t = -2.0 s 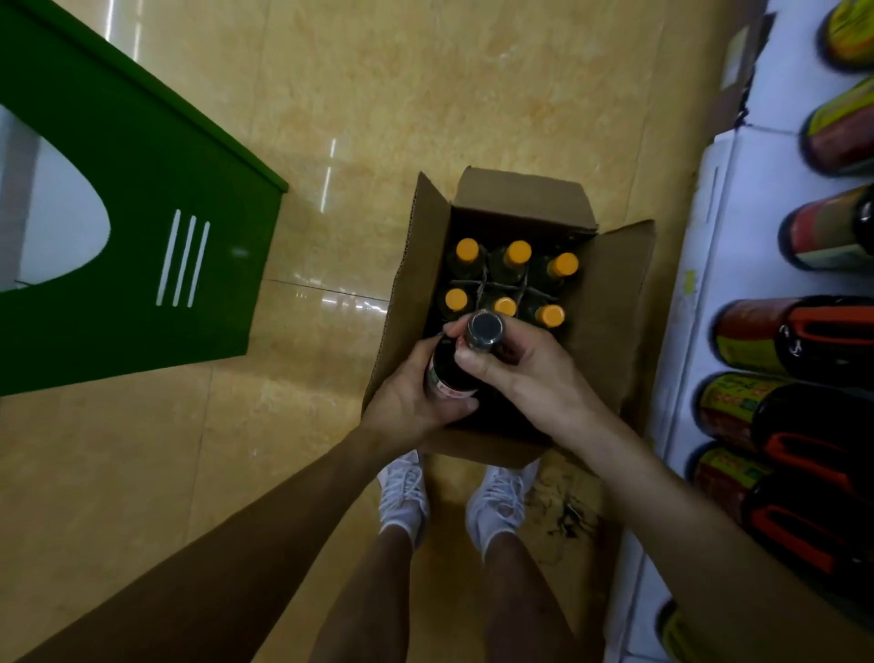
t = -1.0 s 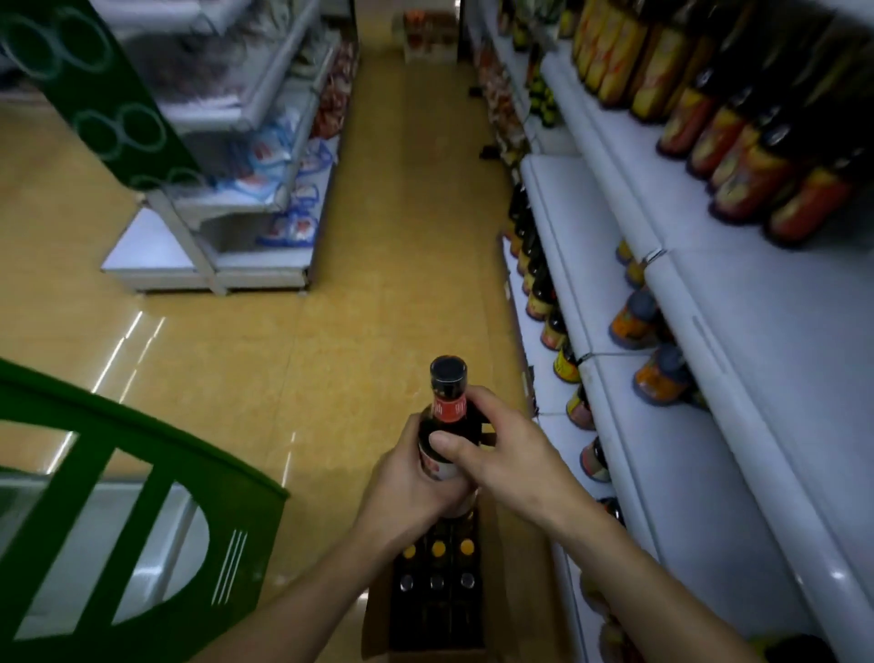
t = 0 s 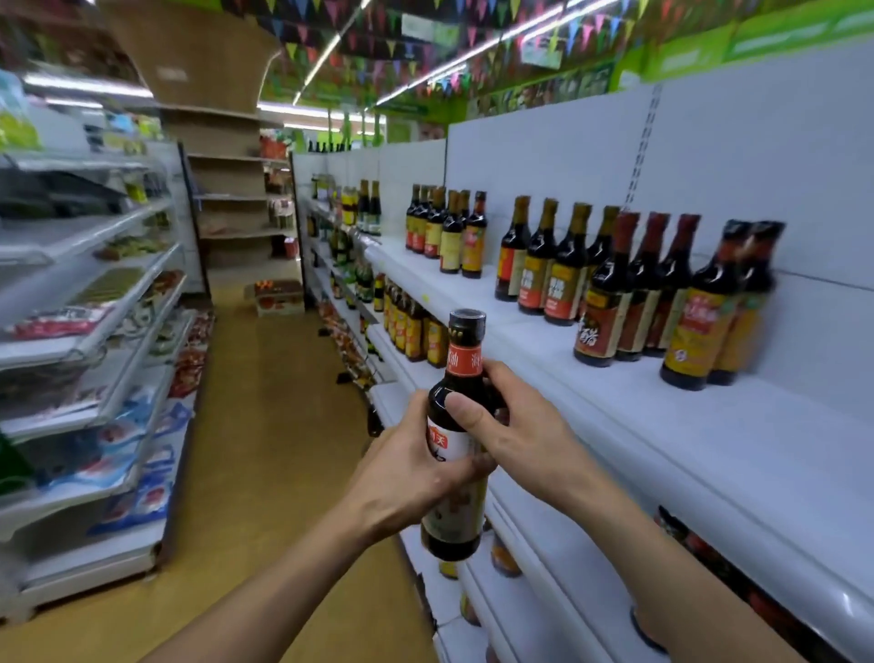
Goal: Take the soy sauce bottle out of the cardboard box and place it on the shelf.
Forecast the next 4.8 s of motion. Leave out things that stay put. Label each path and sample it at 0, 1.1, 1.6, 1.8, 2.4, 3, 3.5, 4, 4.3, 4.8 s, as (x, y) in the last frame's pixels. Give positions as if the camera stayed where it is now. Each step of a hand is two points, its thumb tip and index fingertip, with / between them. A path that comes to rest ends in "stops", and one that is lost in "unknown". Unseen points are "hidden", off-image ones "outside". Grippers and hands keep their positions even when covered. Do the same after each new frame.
dark soy sauce bottle with white label: (457, 440) outside outside outside outside outside outside outside outside outside
left hand: (498, 449)/(464, 404) outside outside outside outside outside outside outside outside outside
right hand: (449, 392)/(452, 365) outside outside outside outside outside outside outside outside outside

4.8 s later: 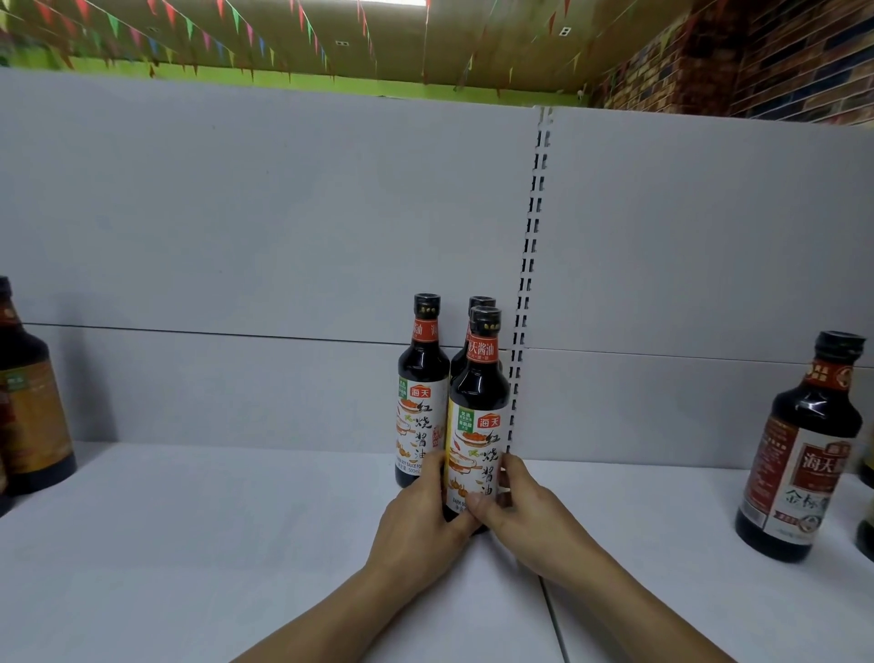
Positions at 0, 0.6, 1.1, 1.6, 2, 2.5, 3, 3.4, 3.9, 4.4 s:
dark soy sauce bottle with white label: (477, 425) (433, 428) (419, 424) (419, 423) (421, 421) (425, 413) (425, 413) hidden hidden hidden
left hand: (489, 501)/(464, 449) (450, 506)/(417, 462) (428, 504)/(401, 443) (433, 488)/(406, 443) (441, 492)/(408, 441) (332, 503)/(282, 423) outside unknown
right hand: (471, 490)/(479, 458) (452, 500)/(445, 453) (435, 522)/(435, 446) (431, 526)/(437, 448) (442, 508)/(436, 464) (352, 497)/(343, 467) outside unknown

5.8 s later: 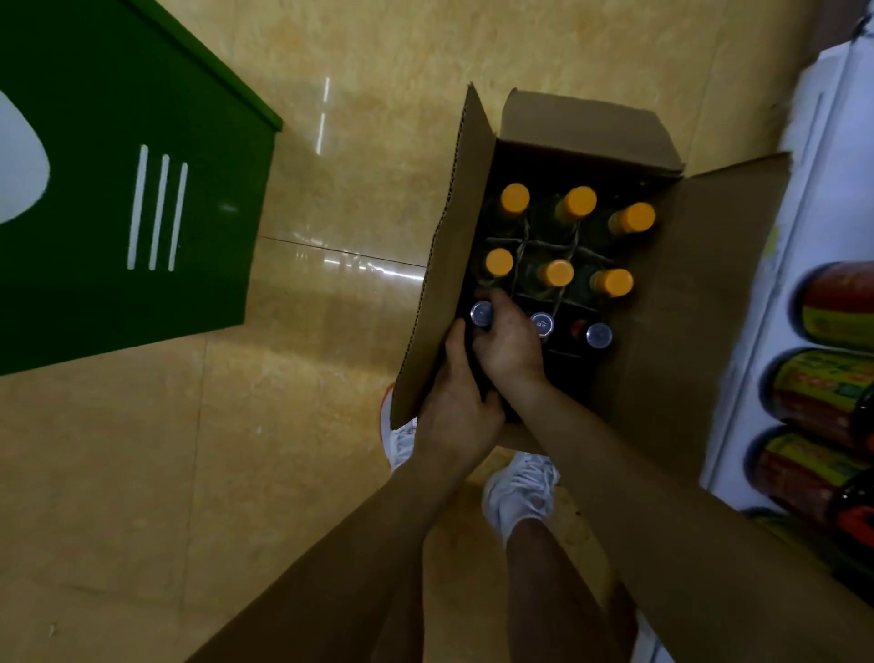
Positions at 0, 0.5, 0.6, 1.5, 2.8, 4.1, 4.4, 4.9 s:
dark soy sauce bottle with white label: (481, 325) (499, 344) (515, 351) hidden hidden hidden hidden hidden
left hand: (497, 382)/(456, 312) (499, 382)/(462, 302) (510, 378)/(477, 286) unknown
right hand: (476, 327)/(477, 296) (479, 340)/(485, 309) (498, 343)/(508, 303) unknown

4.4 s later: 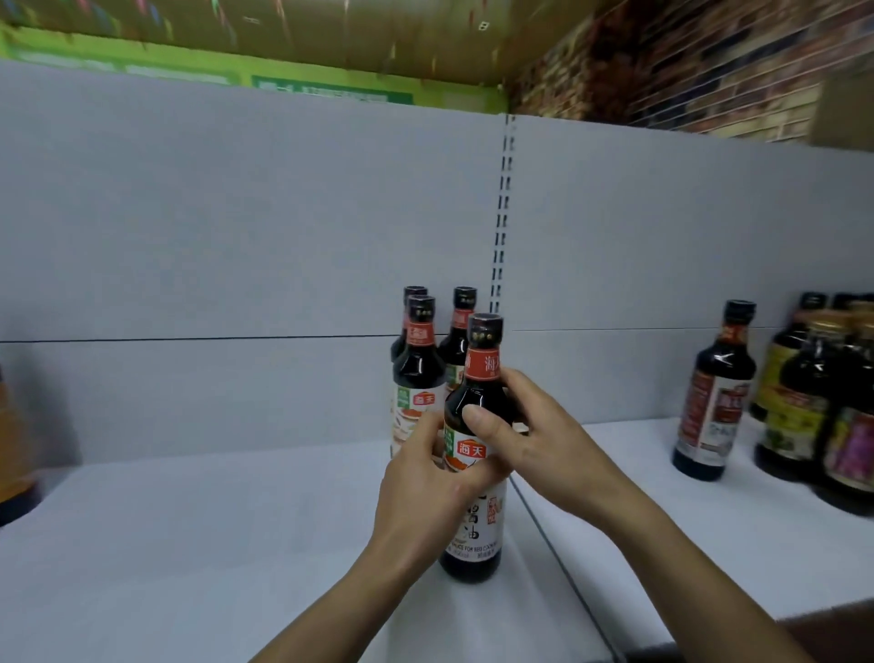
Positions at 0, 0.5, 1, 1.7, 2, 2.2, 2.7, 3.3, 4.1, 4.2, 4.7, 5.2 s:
dark soy sauce bottle with white label: (477, 451) (493, 421) (493, 410) (478, 401) (474, 399) (473, 399) (474, 397) (473, 400) (469, 403) (469, 403) (469, 403) hidden
left hand: (505, 450)/(482, 415) (514, 433)/(494, 397) (458, 407)/(435, 403) (443, 424)/(412, 384) (439, 424)/(414, 383) (439, 424)/(413, 381) (437, 421)/(412, 377) (439, 423)/(402, 377) (416, 412)/(364, 359) (386, 418)/(335, 362) outside unknown
right hand: (467, 404)/(464, 370) (483, 414)/(496, 353) (483, 399)/(495, 351) (475, 392)/(486, 351) (472, 390)/(482, 349) (475, 392)/(485, 353) (477, 390)/(483, 354) (480, 391)/(483, 351) (475, 382)/(480, 360) (436, 392)/(439, 367) (3, 606)/outside unknown

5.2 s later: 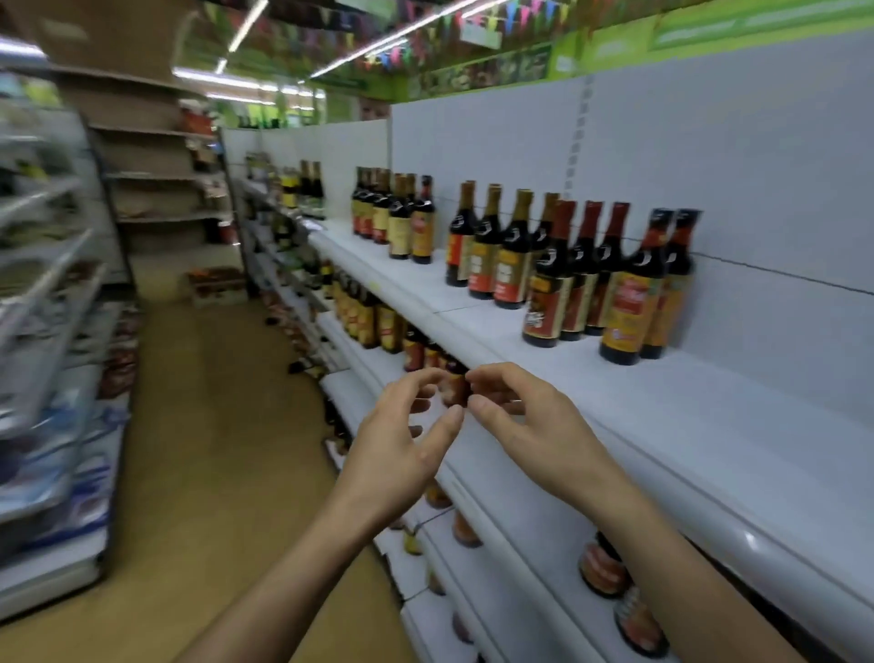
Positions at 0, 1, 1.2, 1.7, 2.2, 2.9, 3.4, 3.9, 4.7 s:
dark soy sauce bottle with white label: hidden outside outside outside outside outside outside outside (308, 497)
left hand: (458, 402)/(446, 364) (310, 643)/(288, 629) outside outside outside outside outside outside (347, 510)/(328, 474)
right hand: (472, 394)/(466, 371) (320, 627)/(312, 624) outside outside outside outside outside outside (303, 447)/(309, 417)

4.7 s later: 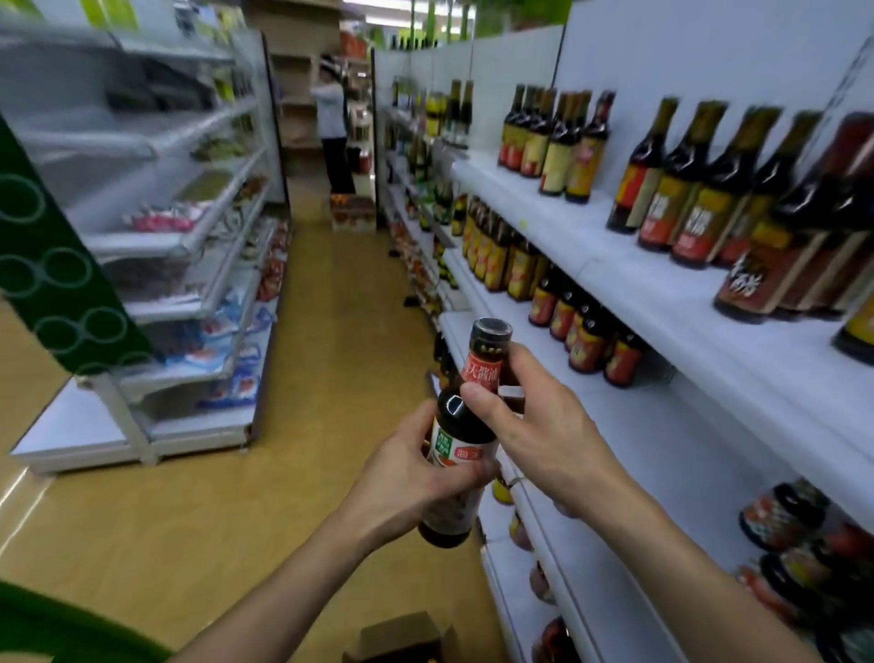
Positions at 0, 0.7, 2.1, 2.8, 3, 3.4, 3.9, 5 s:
dark soy sauce bottle with white label: (463, 437) (823, 344) outside hidden hidden hidden hidden hidden
left hand: (495, 461)/(476, 417) (846, 380)/(809, 311) unknown
right hand: (464, 383)/(471, 352) (861, 233)/(849, 210) unknown

